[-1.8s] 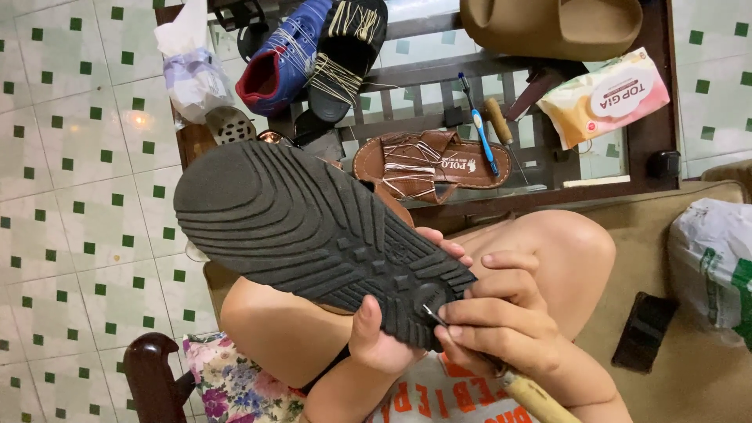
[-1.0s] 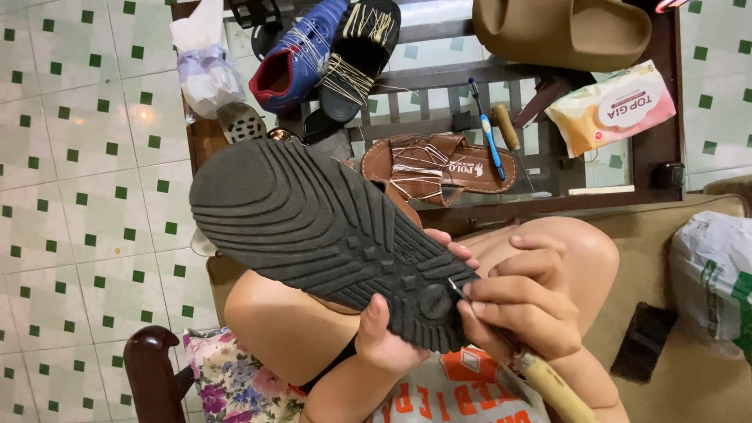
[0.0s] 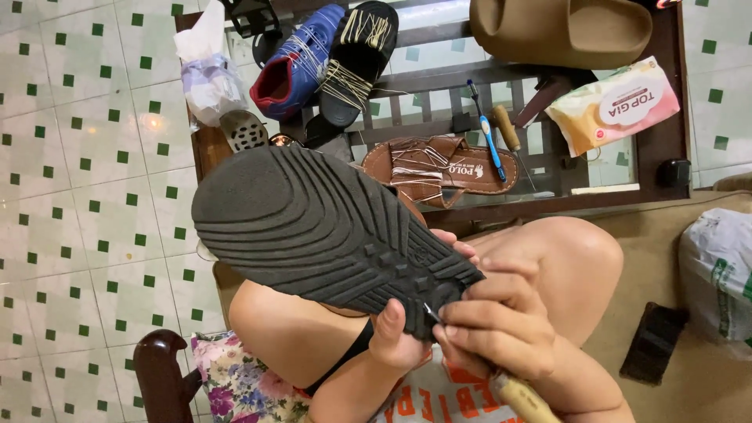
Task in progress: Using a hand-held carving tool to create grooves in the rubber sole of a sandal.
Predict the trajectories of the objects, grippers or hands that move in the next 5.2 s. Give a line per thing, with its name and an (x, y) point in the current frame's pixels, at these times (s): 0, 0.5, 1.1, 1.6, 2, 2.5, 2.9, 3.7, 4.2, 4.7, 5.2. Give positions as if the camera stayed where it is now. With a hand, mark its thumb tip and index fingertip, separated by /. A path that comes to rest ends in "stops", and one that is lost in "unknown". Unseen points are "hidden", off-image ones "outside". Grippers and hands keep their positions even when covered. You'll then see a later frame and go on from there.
brown sandal with black grooved rubber sole: (335, 240) (334, 240) (335, 238) (337, 234) (353, 224) (364, 222) (363, 223) (350, 231) (345, 230) (345, 230) (317, 249)
carving tool with long wooden handle: (502, 383) (509, 380) (531, 379) (547, 371) (538, 365) (553, 375) (559, 372) (556, 378) (556, 377) (549, 378) (554, 385)
left hand: (397, 307)/(442, 236) (397, 308)/(442, 237) (395, 302)/(444, 236) (394, 303)/(447, 238) (387, 289)/(446, 237) (395, 291)/(445, 236) (392, 291)/(453, 241) (383, 291)/(447, 238) (382, 294)/(445, 240) (382, 295)/(444, 238) (384, 311)/(437, 240)
right hand: (438, 332)/(445, 334) (446, 327)/(450, 337) (454, 343)/(463, 348) (459, 342)/(460, 336) (449, 337)/(456, 336) (468, 358)/(476, 352) (465, 357)/(470, 351) (476, 327)/(484, 329) (477, 324)/(487, 329) (475, 324)/(485, 327) (478, 328)/(490, 329)

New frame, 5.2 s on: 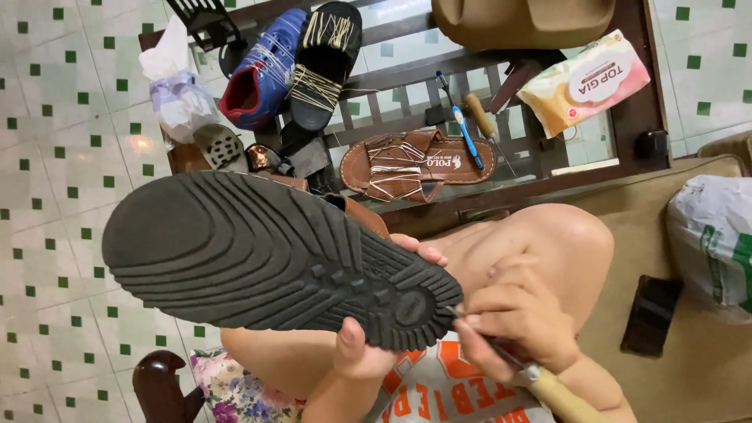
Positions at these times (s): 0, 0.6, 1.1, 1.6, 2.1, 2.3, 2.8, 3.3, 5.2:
brown sandal with black grooved rubber sole: (284, 263) (289, 278) (288, 287) (276, 291) (269, 290) (271, 293) (268, 297) (268, 301) hidden
carving tool with long wooden handle: (537, 377) (548, 365) (549, 356) (545, 345) (529, 375) (517, 373) (543, 362) (542, 356) (505, 372)
left hand: (354, 319)/(408, 242) (366, 327)/(407, 244) (370, 333)/(407, 247) (353, 342)/(400, 254) (348, 333)/(391, 247) (354, 337)/(396, 249) stops
right hand: (461, 325)/(471, 326) (472, 309)/(483, 314) (470, 304)/(481, 310) (477, 286)/(485, 290) (459, 320)/(467, 321) (452, 312)/(460, 315) (471, 309)/(481, 315) (473, 300)/(484, 305) (453, 309)/(463, 316)

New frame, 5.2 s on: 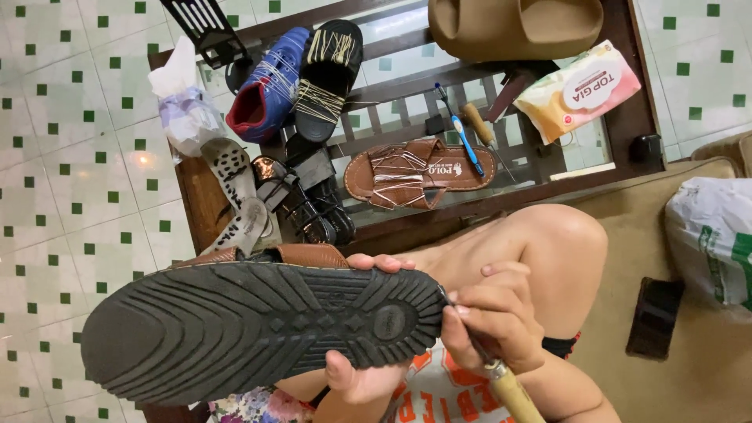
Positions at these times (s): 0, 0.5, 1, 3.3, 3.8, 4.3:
carving tool with long wooden handle: (498, 372) (479, 389) (491, 376) (472, 391) (482, 381) (469, 387)
right hand: (447, 313)/(457, 320) (434, 325)/(443, 328) (442, 314)/(454, 321) (429, 321)/(441, 330) (438, 313)/(451, 321) (428, 319)/(441, 329)

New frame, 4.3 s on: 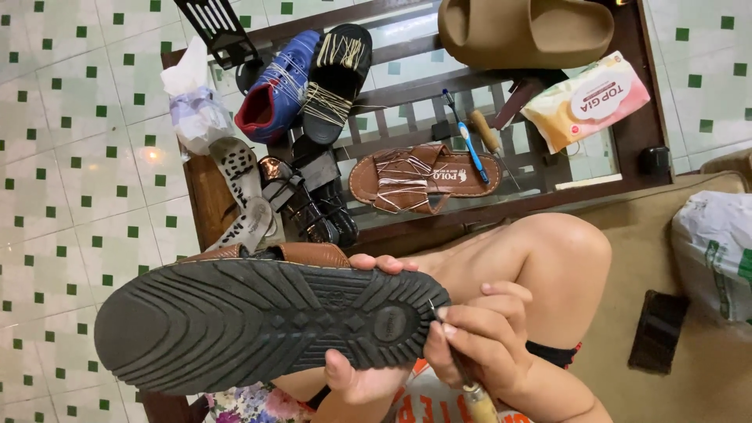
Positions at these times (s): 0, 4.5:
carving tool with long wooden handle: (475, 392) (503, 387)
right hand: (436, 323)/(448, 333) (464, 317)/(477, 326)

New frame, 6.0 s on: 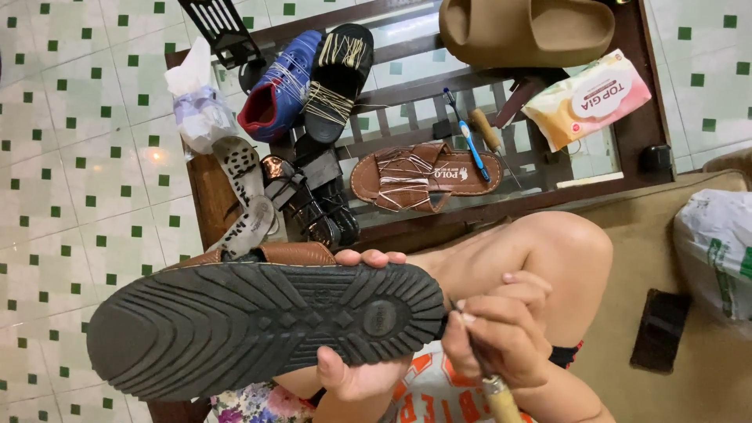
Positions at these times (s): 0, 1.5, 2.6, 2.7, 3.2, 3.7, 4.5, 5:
brown sandal with black grooved rubber sole: (268, 324) (408, 215) (414, 214) (415, 214) (418, 215) (417, 214) (415, 222) (414, 214)
carving tool with long wooden handle: (496, 387) (506, 375) (506, 390) (507, 398) stops
left hand: (314, 340)/(362, 254) (355, 221)/(415, 218) (361, 219)/(418, 218) (363, 220)/(420, 215) (363, 221)/(420, 220) (365, 221)/(421, 216) (364, 220)/(420, 213) (361, 215)/(415, 204)
right hand: (453, 318)/(463, 329) (419, 365)/(450, 369) (427, 373)/(449, 376) (425, 374)/(451, 381) (427, 377)/(453, 381) (427, 373)/(449, 378) (424, 363)/(444, 373) (423, 366)/(444, 378)

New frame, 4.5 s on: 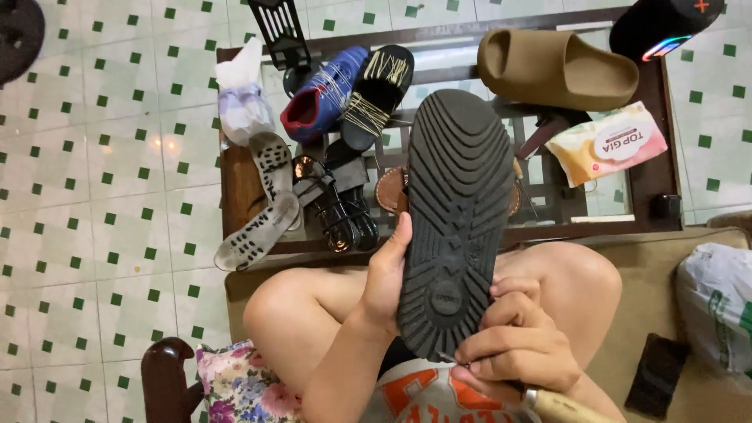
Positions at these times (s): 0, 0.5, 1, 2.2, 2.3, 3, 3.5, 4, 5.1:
brown sandal with black grooved rubber sole: (456, 226) (457, 217) (459, 217) (454, 194) (454, 190) (452, 183) (454, 181) (423, 136) (410, 133)
carving tool with long wooden handle: (535, 399) (537, 403) (539, 405) (535, 381) (533, 374) (538, 357) (531, 375) (519, 302) (478, 270)
left hand: (406, 217)/(461, 218) (405, 212)/(458, 208) (406, 214)/(459, 213) (408, 188)/(473, 192) (407, 185)/(473, 186) (408, 182)/(473, 186) (406, 179)/(472, 180) (379, 159)/(425, 149) (373, 164)/(432, 152)
right hand: (455, 362)/(476, 374) (455, 365)/(477, 377) (458, 366)/(480, 376) (458, 332)/(480, 344) (453, 333)/(473, 343) (461, 316)/(479, 327) (458, 327)/(484, 342) (441, 274)/(462, 277) (411, 253)/(426, 252)

